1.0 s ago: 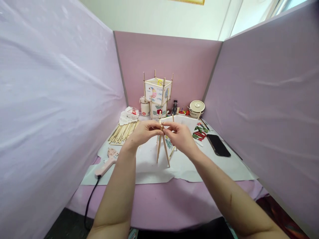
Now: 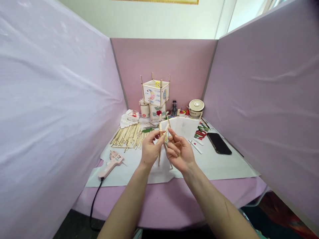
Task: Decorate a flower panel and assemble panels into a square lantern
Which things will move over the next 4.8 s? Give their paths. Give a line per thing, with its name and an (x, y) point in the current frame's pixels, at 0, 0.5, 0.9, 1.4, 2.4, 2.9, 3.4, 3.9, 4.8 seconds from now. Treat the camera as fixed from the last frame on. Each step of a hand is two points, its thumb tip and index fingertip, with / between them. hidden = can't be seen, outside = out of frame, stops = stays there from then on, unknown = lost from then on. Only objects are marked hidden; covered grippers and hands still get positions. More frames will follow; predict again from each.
flower-panel lantern with stick frame: (173, 135) (174, 140) (175, 138) (169, 136) (162, 133) stops
left hand: (164, 136)/(165, 133) (163, 136)/(159, 129) (161, 137)/(157, 127) (160, 136)/(159, 132) (161, 138)/(160, 138) (159, 139)/(159, 135) (153, 137)/(153, 134) (147, 136)/(149, 133) (150, 150)/(151, 149)
right hand: (173, 136)/(169, 129) (166, 132)/(158, 127) (162, 139)/(157, 141) (172, 136)/(166, 130) (163, 135)/(162, 136) (176, 133)/(174, 127) (176, 141)/(175, 141) (174, 145)/(173, 147) (175, 147)/(174, 149)

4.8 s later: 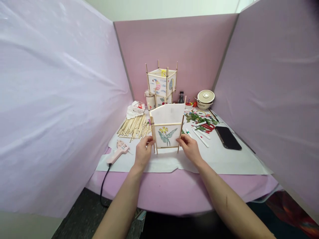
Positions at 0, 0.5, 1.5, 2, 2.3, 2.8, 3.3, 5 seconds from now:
left hand: (153, 141)/(154, 140) (158, 151)/(154, 150) (168, 152)/(168, 154) (181, 153)/(181, 153) (180, 150)/(181, 153) stops
right hand: (178, 139)/(178, 141) (178, 140)/(178, 141) (182, 135)/(181, 136) (186, 132)/(183, 132) (202, 120)/(201, 120) (205, 115)/(203, 116) (205, 112)/(206, 113) unknown

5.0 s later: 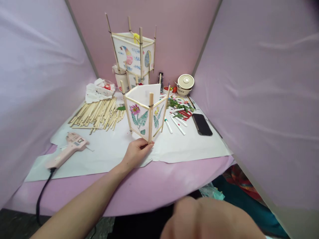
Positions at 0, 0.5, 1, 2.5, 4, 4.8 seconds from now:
flower-panel lantern with stick frame: (145, 112) (144, 111) (146, 113) (146, 101) (143, 98) (136, 101)
black rubber band: hidden hidden (163, 187) (160, 129) (164, 125) hidden
left hand: (152, 144)/(152, 146) (152, 145)/(152, 145) (152, 145)/(152, 147) (164, 126)/(164, 130) (160, 122)/(158, 124) (166, 124)/(168, 124)

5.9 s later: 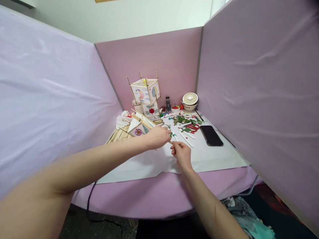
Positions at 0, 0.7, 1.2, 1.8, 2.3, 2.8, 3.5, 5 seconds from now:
flower-panel lantern with stick frame: (143, 127) (144, 127) (145, 129) (144, 131) (145, 130) (147, 129) (148, 129) (147, 133)
left hand: (165, 141)/(166, 143) (166, 145)/(165, 146) (166, 147)/(163, 149) (165, 152)/(166, 153) (164, 148)/(164, 148) (162, 149)/(161, 149) (165, 148)/(163, 149) (143, 160)/(145, 160)
right hand: (174, 143)/(174, 145) (174, 148)/(172, 143) (167, 151)/(166, 155) (163, 153)/(161, 157) stops

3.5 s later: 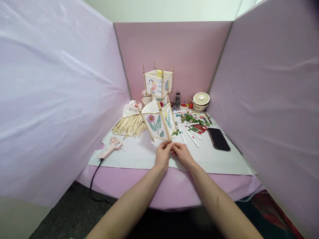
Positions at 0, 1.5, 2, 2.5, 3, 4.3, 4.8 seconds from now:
flower-panel lantern with stick frame: (159, 121) (156, 125) (165, 121) (163, 124) stops
left hand: (174, 143)/(171, 143) (148, 150)/(150, 151) (145, 135)/(147, 134) (159, 147)/(156, 143) (159, 147)/(156, 144) (160, 147)/(160, 147) (167, 121)/(165, 116)

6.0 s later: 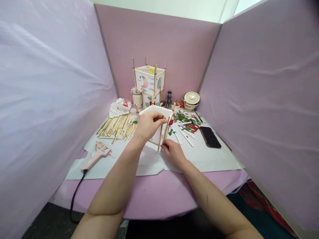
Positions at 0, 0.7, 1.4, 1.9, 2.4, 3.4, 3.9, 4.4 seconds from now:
flower-panel lantern with stick frame: (156, 126) (159, 127) (155, 124) (153, 123) (153, 122) (159, 119) (158, 127) (158, 127)
left hand: (166, 120)/(163, 121) (157, 117)/(156, 119) (138, 109)/(137, 112) (133, 106)/(131, 110) (133, 106)/(132, 110) (142, 111)/(144, 112) (148, 121)/(147, 122) (148, 121)/(147, 124)
right hand: (163, 145)/(162, 148) (166, 142)/(164, 144) (177, 133)/(173, 135) (178, 139)/(175, 131) (178, 138)/(177, 133) (175, 137)/(175, 133) (173, 139)/(172, 137) (174, 118)/(173, 119)

